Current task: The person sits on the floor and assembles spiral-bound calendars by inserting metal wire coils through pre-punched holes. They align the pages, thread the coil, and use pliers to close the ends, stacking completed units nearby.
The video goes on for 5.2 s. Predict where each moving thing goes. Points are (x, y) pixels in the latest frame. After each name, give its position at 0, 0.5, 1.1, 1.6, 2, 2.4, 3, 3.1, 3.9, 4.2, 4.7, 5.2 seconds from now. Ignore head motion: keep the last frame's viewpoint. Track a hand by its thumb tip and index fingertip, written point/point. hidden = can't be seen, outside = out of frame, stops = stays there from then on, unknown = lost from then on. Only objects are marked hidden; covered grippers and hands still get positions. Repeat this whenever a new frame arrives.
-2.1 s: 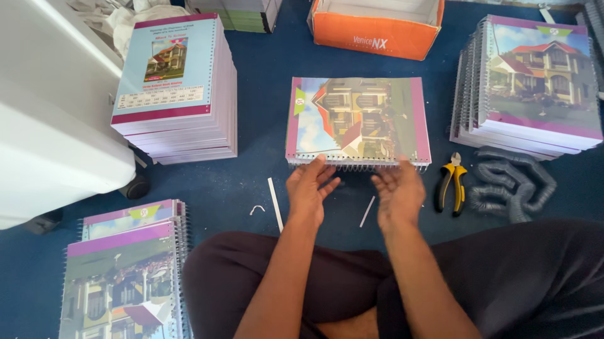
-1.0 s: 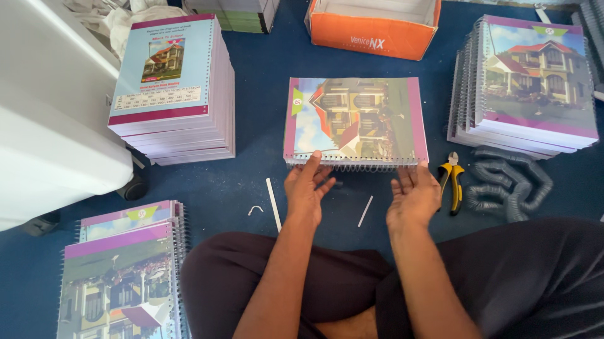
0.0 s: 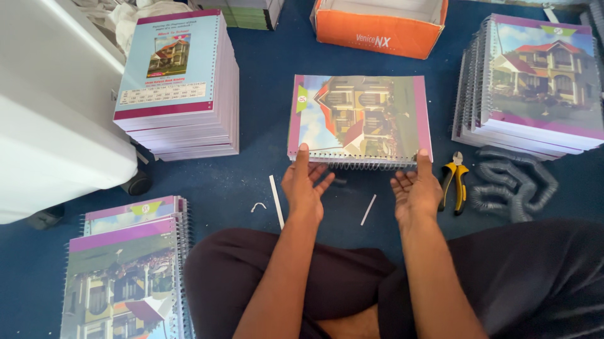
spiral-bound notebook with house cover: (360, 118) (362, 118) (363, 114) (362, 146) (354, 171) (346, 178) (349, 171) stops
left hand: (303, 149)/(311, 157) (286, 145)/(297, 149) (296, 136)/(285, 110) (275, 143)/(264, 128) (280, 160)/(274, 148) (292, 177)/(285, 162) (385, 159)/(391, 115) (410, 168)/(425, 128) (425, 156)/(421, 141) (429, 156)/(425, 145) (431, 156)/(427, 146) (428, 164)/(437, 155)
right hand: (424, 151)/(414, 165) (442, 141)/(427, 153) (443, 141)/(442, 116) (448, 134)/(457, 115) (430, 154)/(437, 140) (400, 171)/(408, 151) (400, 171)/(402, 152) (403, 173)/(407, 155) (436, 159)/(429, 151) stops

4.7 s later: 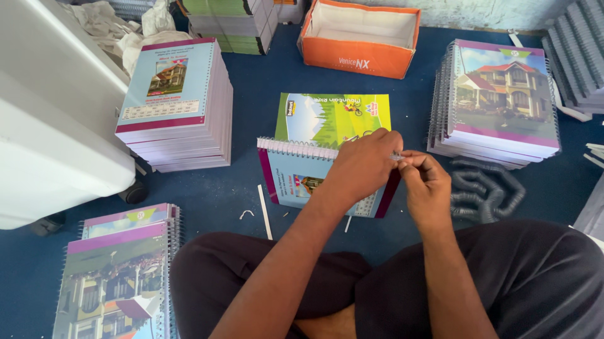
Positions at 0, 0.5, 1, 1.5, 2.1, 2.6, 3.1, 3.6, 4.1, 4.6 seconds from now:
spiral-bound notebook with house cover: (327, 178) (327, 177) (328, 179) (329, 178) (328, 178) (330, 181) (356, 167) (354, 166) (364, 176) (342, 191)
left hand: (398, 160)/(394, 151) (394, 167)/(401, 159) (391, 172)/(396, 154) (396, 166)/(398, 155) (385, 180)/(385, 155) (319, 166)/(325, 157) (351, 153)/(344, 143) (380, 125)/(349, 133) (341, 143)/(349, 114) (323, 184)/(328, 171)
right hand: (405, 163)/(401, 163) (406, 161)/(401, 162) (414, 160)/(409, 158) (411, 158)/(411, 160) (388, 177)/(388, 155) (372, 182)/(378, 170) (415, 157)/(453, 145) (381, 160)/(356, 158) (364, 177)/(351, 183) (366, 193)/(371, 170)

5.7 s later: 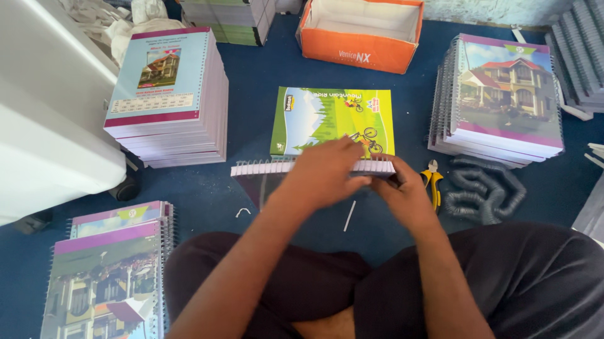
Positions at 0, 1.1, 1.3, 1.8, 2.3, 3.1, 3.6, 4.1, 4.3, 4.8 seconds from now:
left hand: (364, 184)/(364, 153) (386, 168)/(387, 151) (386, 167)/(386, 151) (384, 166)/(385, 156) (388, 166)/(392, 155) (387, 164)/(383, 151) (386, 167)/(382, 144) (257, 184)/(226, 138) (255, 175)/(246, 157) (263, 183)/(256, 162)
right hand: (372, 180)/(372, 159) (395, 167)/(388, 165) (394, 165)/(387, 162) (392, 163)/(388, 163) (402, 155)/(394, 155) (398, 153)/(396, 155) (396, 159)/(394, 140) (362, 177)/(368, 156) (362, 171)/(368, 157) (365, 184)/(369, 165)

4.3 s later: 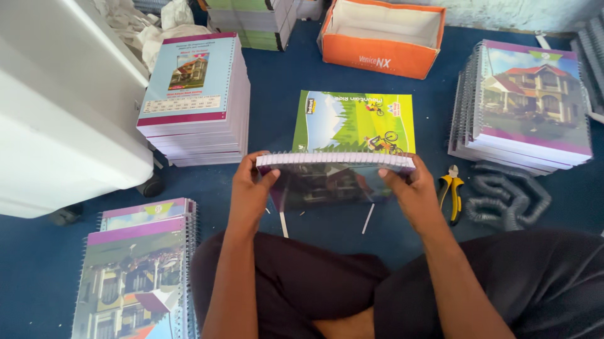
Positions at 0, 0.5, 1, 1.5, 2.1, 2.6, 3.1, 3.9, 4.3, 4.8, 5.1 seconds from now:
spiral-bound notebook with house cover: (335, 179) (341, 178) (335, 178) (345, 174) (491, 74) (551, 74) (539, 93) (542, 88) (522, 89) stops
left hand: (277, 173)/(269, 156) (285, 182)/(279, 161) (286, 182)/(283, 171) (281, 170)/(257, 148) (432, 107)/(431, 103) (507, 78)/(503, 82) (501, 82)/(491, 88) (510, 88)/(503, 84) (496, 93)/(488, 77) (312, 106)/(309, 102) (265, 137)/(262, 133)
right hand: (382, 171)/(389, 158) (385, 185)/(389, 166) (347, 182)/(350, 137) (350, 159)/(342, 142) (544, 50)/(531, 50) (599, 63)/outside (576, 88)/(582, 92) (575, 88)/(595, 99) (572, 69)/outside (430, 106)/(428, 105) (404, 128)/(401, 128)

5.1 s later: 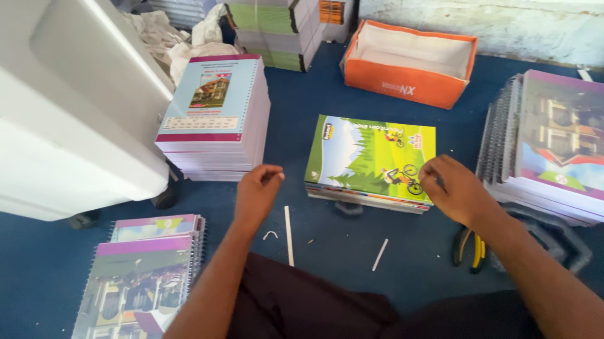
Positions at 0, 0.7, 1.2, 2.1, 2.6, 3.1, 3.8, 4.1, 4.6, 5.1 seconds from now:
unbound punched notebook with house cover: (210, 98) (210, 98) (210, 98) (235, 102) (220, 102) (223, 117) (310, 89) (364, 116) (365, 150) (378, 180)
left hand: (281, 174)/(280, 169) (263, 135)/(250, 127) (274, 138)/(264, 125) (268, 133)/(255, 118) (255, 129)/(253, 127) (262, 150)/(261, 152) (263, 100)/(288, 115) (235, 98)/(304, 122) (326, 150)/(337, 148) (329, 184)/(332, 177)
right hand: (427, 179)/(425, 178) (429, 196)/(427, 191) (427, 201)/(427, 190) (425, 197)/(428, 186) (328, 135)/(332, 144) (258, 114)/(255, 129) (332, 91)/(336, 82) (389, 111)/(389, 90) (416, 164)/(387, 139) (381, 238)/(377, 200)

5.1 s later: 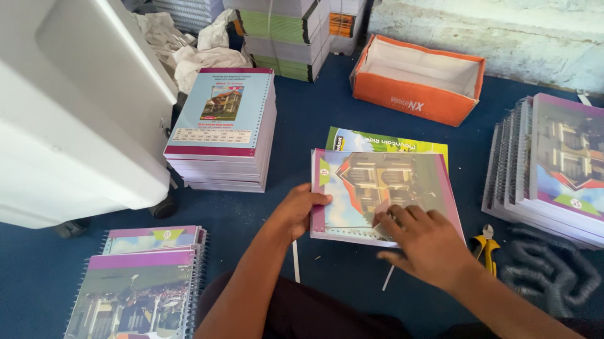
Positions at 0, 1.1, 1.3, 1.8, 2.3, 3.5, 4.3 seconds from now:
unbound punched notebook with house cover: (385, 198) (409, 154) (417, 136) (412, 156) (414, 145) (409, 145) (395, 170)
left hand: (328, 198)/(329, 189) (344, 166)/(344, 149) (342, 152)/(342, 136) (346, 157)/(321, 122) (347, 149)/(338, 129) (343, 145)/(337, 138) (343, 160)/(341, 158)
right hand: (385, 256)/(381, 216) (462, 171)/(463, 163) (460, 165)/(465, 150) (466, 169)/(470, 148) (464, 157)/(469, 138) (454, 162)/(457, 149) (442, 173)/(446, 166)

